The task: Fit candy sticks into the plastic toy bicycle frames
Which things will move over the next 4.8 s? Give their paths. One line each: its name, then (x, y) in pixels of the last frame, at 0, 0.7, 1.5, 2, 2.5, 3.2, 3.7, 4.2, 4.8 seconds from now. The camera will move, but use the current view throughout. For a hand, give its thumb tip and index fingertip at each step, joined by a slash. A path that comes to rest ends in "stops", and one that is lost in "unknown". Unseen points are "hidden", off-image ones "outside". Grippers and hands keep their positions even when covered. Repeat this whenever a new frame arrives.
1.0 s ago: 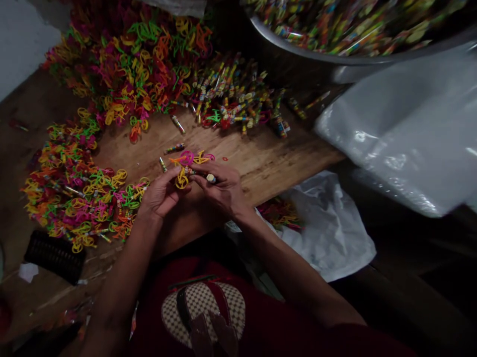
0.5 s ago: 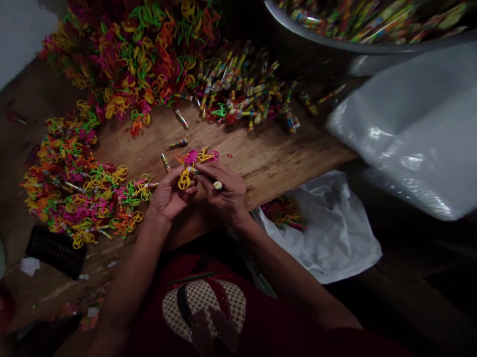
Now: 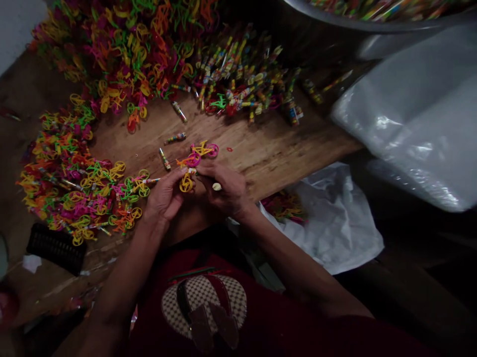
pink and yellow toy bicycle: (204, 151) (202, 150) (185, 159) (187, 166) (190, 170) (197, 178) (151, 182) hidden hidden
wrapped candy stick: (217, 187) (230, 162) (229, 153) (199, 170) (199, 174) (204, 178) (165, 184) hidden hidden
left hand: (187, 169)/(188, 171) (119, 184)/(103, 173) (188, 158)/(185, 163) (190, 168)/(188, 171) (192, 173)/(194, 174) (201, 180)/(197, 182) (156, 183)/(148, 187) (69, 194)/(65, 194) (129, 125)/(129, 124)
right hand: (200, 181)/(189, 173) (217, 155)/(211, 147) (208, 156)/(205, 149) (204, 169)/(197, 166) (207, 175)/(199, 174) (209, 181)/(202, 182) (198, 181)/(190, 168) (166, 165)/(162, 166) (174, 148)/(174, 149)

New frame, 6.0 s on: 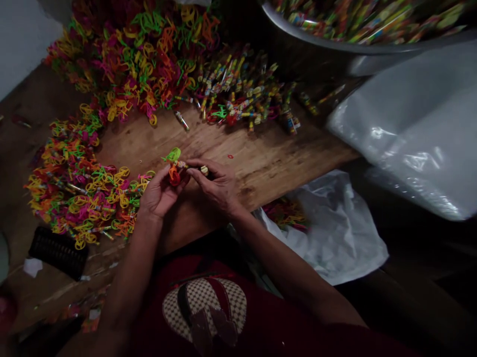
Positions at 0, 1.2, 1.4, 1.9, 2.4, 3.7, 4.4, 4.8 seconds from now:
orange toy bicycle with green and red wheels: (174, 167) (182, 169) (184, 170) (189, 172) (195, 173) hidden hidden hidden
pink toy bicycle with yellow and orange wheels: hidden hidden hidden hidden hidden hidden (145, 125) (177, 156)
wrapped candy stick: (204, 171) (215, 179) (215, 180) (219, 185) (222, 187) hidden (200, 151) (204, 152)
wrapped candy stick: (186, 166) (194, 171) (196, 170) (199, 172) (203, 173) hidden hidden hidden
wrapped candy stick: (182, 120) (182, 120) (182, 120) (182, 120) (182, 120) (177, 122) (196, 145) (197, 144)
left hand: (170, 165)/(174, 164) (177, 169)/(183, 168) (179, 169)/(184, 167) (185, 171)/(189, 170) (191, 171)/(194, 170) (99, 181)/(94, 173) (148, 124)/(148, 120) (178, 160)/(181, 152)
right hand: (187, 170)/(183, 166) (200, 176)/(193, 173) (201, 179)/(193, 174) (206, 184)/(195, 179) (218, 185)/(202, 178) (173, 127)/(178, 119) (190, 151)/(188, 147) (185, 147)/(186, 152)

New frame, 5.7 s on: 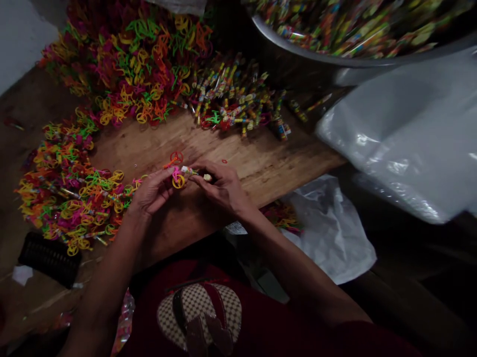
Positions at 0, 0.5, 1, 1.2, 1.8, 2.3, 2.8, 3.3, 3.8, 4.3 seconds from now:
pink toy bicycle with yellow and orange wheels: (177, 172) (184, 176) (188, 179) (188, 181) (132, 192) (112, 189) hidden hidden hidden hidden
toy bicycle with red and orange wheels: hidden hidden hidden hidden hidden hidden (180, 148) (179, 164) (182, 168) (180, 169)
wrapped candy stick: (208, 178) (215, 179) (223, 181) (221, 185) (205, 178) (204, 178) (203, 177) (202, 177) (210, 168) (208, 168)
wrapped candy stick: (189, 172) (191, 178) (196, 176) (198, 180) (143, 194) (117, 189) hidden hidden hidden hidden
left hand: (176, 169)/(178, 169) (182, 173)/(183, 172) (189, 174)/(191, 176) (192, 177)/(192, 179) (140, 189)/(134, 190) (110, 183)/(110, 188) (93, 177)/(88, 182) (186, 168)/(184, 167) (188, 172)/(183, 167) (185, 169)/(183, 173)
right hand: (192, 177)/(188, 170) (197, 177)/(192, 175) (201, 180)/(196, 178) (201, 184)/(195, 183) (186, 180)/(182, 176) (153, 126)/(150, 122) (178, 164)/(177, 160) (190, 178)/(181, 169) (190, 170)/(188, 172) (202, 169)/(192, 161)

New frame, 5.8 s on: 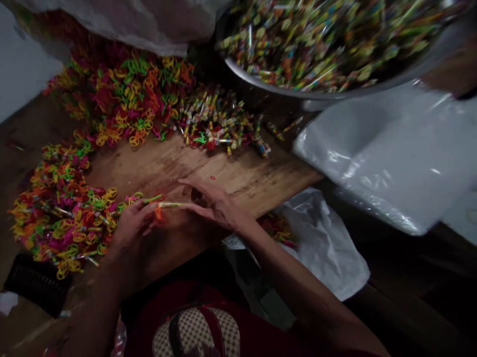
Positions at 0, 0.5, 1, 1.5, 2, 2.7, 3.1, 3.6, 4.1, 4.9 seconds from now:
orange toy bicycle with yellow wheels: hidden hidden (133, 152) (175, 179) (169, 181) (165, 178) (162, 176) (174, 188) (181, 199) (160, 207)
green toy bicycle with red and yellow wheels: hidden hidden (135, 142) (180, 172) (183, 177) (180, 179) (197, 164) (191, 167) stops
wrapped candy stick: hidden hidden (177, 143) (189, 183) (194, 177) (194, 177) (208, 167) (195, 179) (190, 200) (173, 203)
left hand: (160, 204)/(154, 206) (123, 153)/(118, 150) (141, 158)/(138, 157) (180, 185)/(176, 184) (178, 191)/(176, 185) (172, 180)/(170, 179) (171, 179)/(166, 181) (181, 193)/(176, 195) (188, 205)/(185, 206) (163, 209)/(159, 214)
right hand: (185, 198)/(179, 185) (179, 134)/(180, 132) (185, 159)/(177, 153) (192, 184)/(190, 184) (180, 181)/(189, 186) (185, 182)/(192, 189) (197, 169)/(199, 169) (196, 184)/(189, 179) (194, 201)/(188, 198) (190, 195)/(185, 185)

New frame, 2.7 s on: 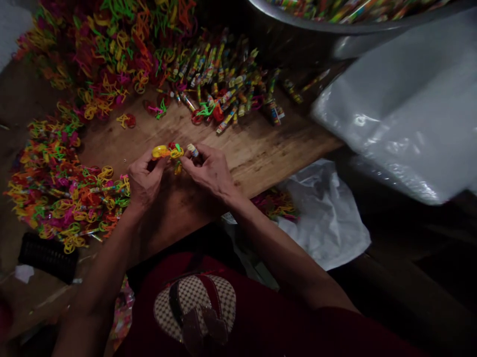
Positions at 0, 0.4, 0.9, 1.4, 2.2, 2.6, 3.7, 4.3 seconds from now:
orange toy bicycle with yellow wheels: (161, 153) (157, 151) (171, 163) (178, 174) (156, 184) (86, 181) hidden hidden
green toy bicycle with red and yellow wheels: (177, 153) (196, 135) (189, 138) (189, 138) (189, 138) (188, 137) (157, 169) (169, 179)
wrapped candy stick: (193, 151) (208, 138) (193, 153) (189, 175) (170, 180) (82, 178) hidden hidden
wrapped candy stick: hidden hidden hidden hidden hidden hidden (180, 142) (182, 177)
left hand: (168, 155)/(166, 154) (167, 154)/(162, 158) (178, 169)/(174, 172) (186, 181)/(183, 183) (159, 186)/(156, 192) (99, 177)/(93, 171) (163, 171)/(163, 171) (176, 184)/(177, 182)
right hand: (182, 157)/(191, 164) (195, 142)/(198, 142) (195, 157)/(187, 153) (192, 176)/(186, 174) (188, 170)/(182, 160) (189, 151)/(184, 133) (176, 149)/(176, 143) (180, 180)/(177, 176)

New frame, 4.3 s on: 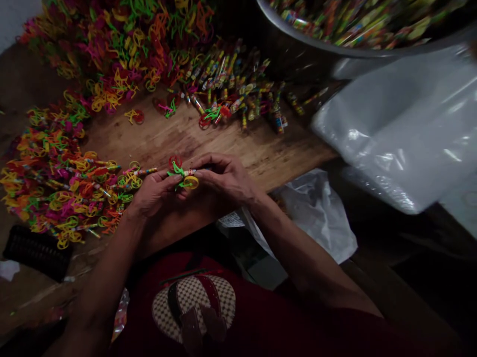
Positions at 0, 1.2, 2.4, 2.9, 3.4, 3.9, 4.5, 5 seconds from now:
green toy bicycle with red and yellow wheels: (181, 174) (100, 187) hidden hidden hidden hidden hidden hidden
green toy bicycle with red and pink wheels: (165, 107) (165, 107) (165, 107) (165, 107) (165, 107) (161, 106) (151, 131) (113, 134)
left hand: (187, 180)/(186, 179) (111, 189)/(102, 202) (164, 101)/(163, 96) unknown
right hand: (192, 175)/(187, 172) (204, 137)/(196, 129) (189, 179)/(183, 174) unknown

